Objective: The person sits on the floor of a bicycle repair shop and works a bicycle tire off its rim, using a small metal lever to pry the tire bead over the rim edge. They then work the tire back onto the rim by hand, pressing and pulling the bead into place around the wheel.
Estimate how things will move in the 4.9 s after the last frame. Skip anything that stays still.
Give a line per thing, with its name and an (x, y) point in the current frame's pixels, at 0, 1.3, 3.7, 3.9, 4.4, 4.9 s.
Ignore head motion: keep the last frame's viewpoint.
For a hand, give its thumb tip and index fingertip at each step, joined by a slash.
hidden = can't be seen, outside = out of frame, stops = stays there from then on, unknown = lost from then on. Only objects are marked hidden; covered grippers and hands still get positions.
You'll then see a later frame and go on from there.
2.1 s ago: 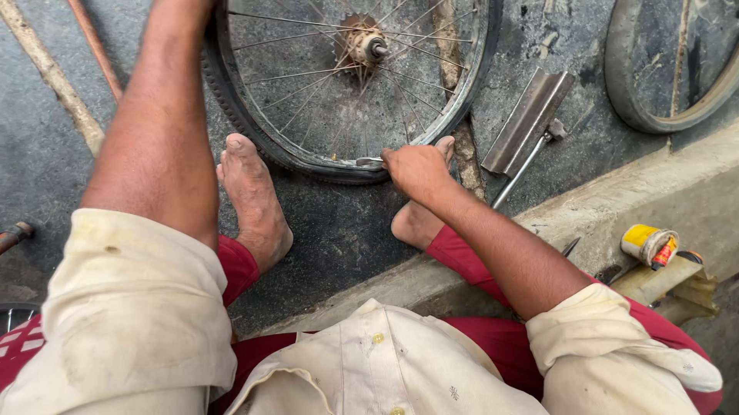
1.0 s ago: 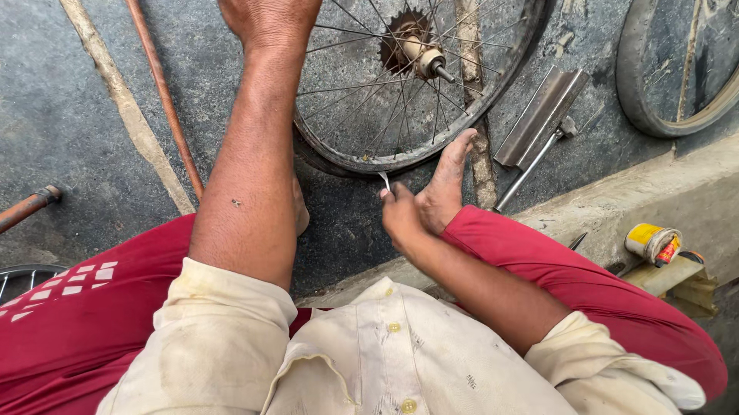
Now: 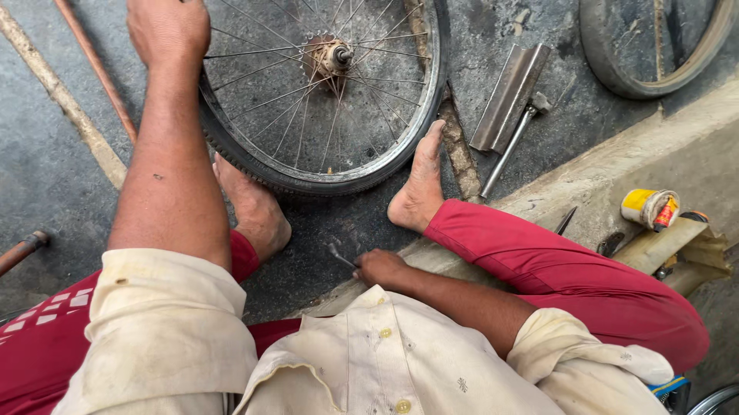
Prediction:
spoked bicycle wheel with black tire: hidden (396, 15) outside (369, 10) (369, 42) (356, 16)
right hand: (347, 271)/(355, 262) (488, 2)/outside (619, 269)/(625, 261) (667, 220)/(678, 219) (437, 18)/outside outside

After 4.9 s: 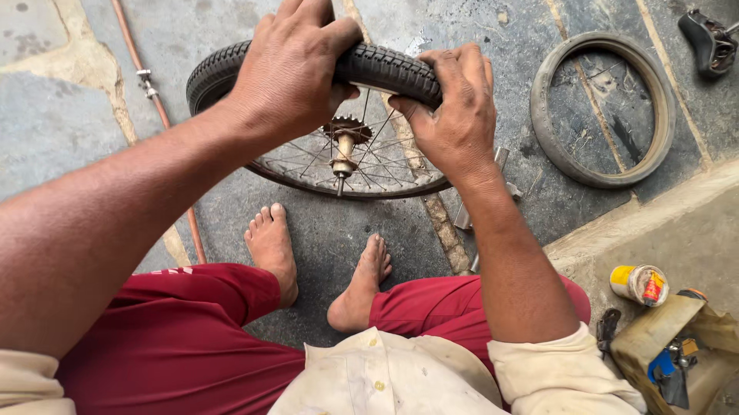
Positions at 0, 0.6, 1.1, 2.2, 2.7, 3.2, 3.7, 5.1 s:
spoked bicycle wheel with black tire: (337, 127) (338, 138) (353, 154) (332, 118) (346, 112) (408, 129) (419, 132) (411, 133)
left hand: (357, 84)/(347, 46) (336, 111)/(325, 46) (390, 145)/(347, 89) (329, 73)/(296, 34) (339, 61)/(313, 11) (384, 79)/(355, 66) (353, 118)/(341, 82) (343, 89)/(330, 56)
right hand: (389, 99)/(422, 62) (427, 145)/(463, 136) (385, 131)/(431, 107) (374, 90)/(408, 58) (408, 77)/(439, 57) (434, 84)/(472, 69) (478, 119)/(516, 75) (501, 137)/(548, 117)

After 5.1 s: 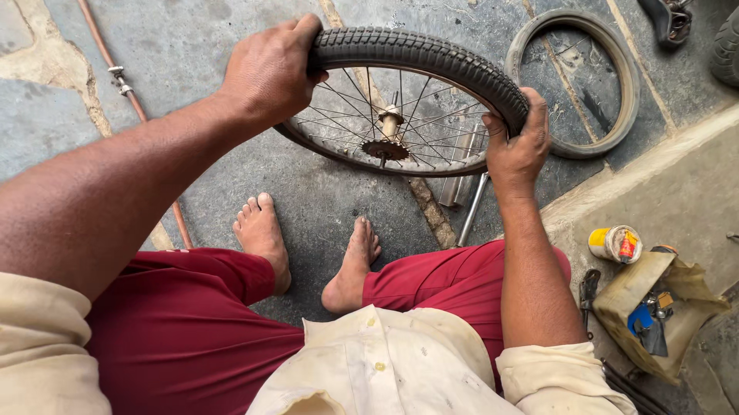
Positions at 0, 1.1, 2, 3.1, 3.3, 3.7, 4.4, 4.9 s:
spoked bicycle wheel with black tire: (393, 113) (357, 60) (342, 54) (342, 53) (338, 53) stops
left hand: (322, 74)/(307, 41) (377, 70)/(337, 11) (235, 72)/outside (233, 55)/(228, 6) (229, 57)/(225, 10) (229, 52)/(215, 26) (225, 59)/(210, 27) (225, 63)/(211, 32)
right hand: (478, 111)/(520, 89) (319, 151)/(316, 125) (297, 111)/(294, 81) (258, 76)/(262, 47) (256, 72)/(257, 50) (258, 82)/(253, 58) (250, 73)/(246, 71) (248, 72)/(243, 68)

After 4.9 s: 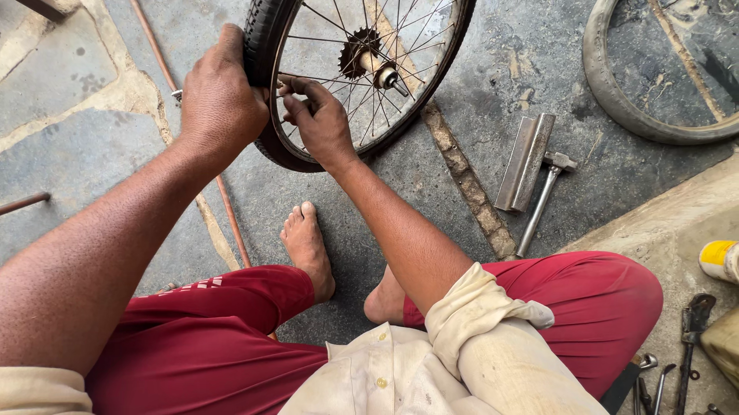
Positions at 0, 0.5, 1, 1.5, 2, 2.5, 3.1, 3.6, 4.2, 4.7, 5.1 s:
spoked bicycle wheel with black tire: (367, 58) (368, 57) (368, 60) (372, 63) (371, 64) (371, 63) (363, 64) (354, 85) (365, 89) (370, 94) (375, 86)
left hand: (258, 80)/(241, 53) (261, 85)/(242, 56) (265, 89)/(244, 59) (263, 100)/(250, 64) (270, 96)/(249, 69) (262, 107)/(248, 64) (288, 95)/(254, 65) outside/(291, 23) (249, 27)/(283, 51) (323, 80)/(282, 48) (251, 112)/(242, 64)
right hand: (280, 86)/(278, 81) (281, 89)/(280, 84) (289, 90)/(284, 87) (252, 133)/(272, 92) (288, 114)/(286, 87) (287, 105)/(289, 87) (299, 122)/(301, 94) (297, 128)/(290, 94) (298, 134)/(302, 118) (291, 143)/(286, 118) (289, 132)/(283, 96)

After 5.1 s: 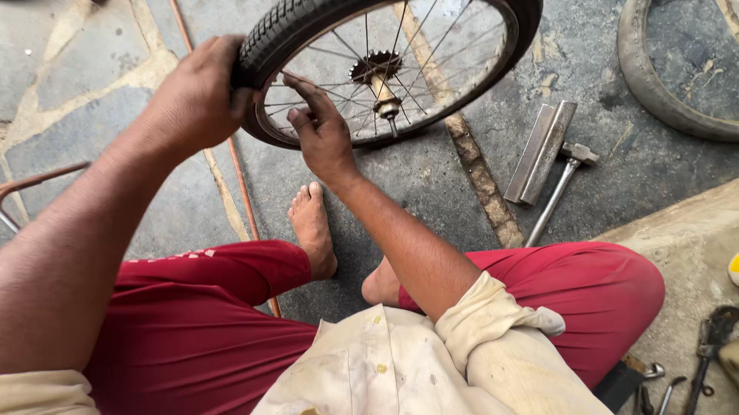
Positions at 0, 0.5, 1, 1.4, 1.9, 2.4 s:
left hand: (255, 90)/(246, 42) (248, 84)/(235, 61) (254, 94)/(238, 70) (254, 96)/(240, 70) (255, 101)/(239, 76) (256, 101)/(239, 79)
right hand: (294, 111)/(288, 75) (279, 108)/(272, 67) (280, 87)/(286, 67) (285, 87)/(278, 57) (274, 105)/(276, 79) (278, 100)/(274, 86)

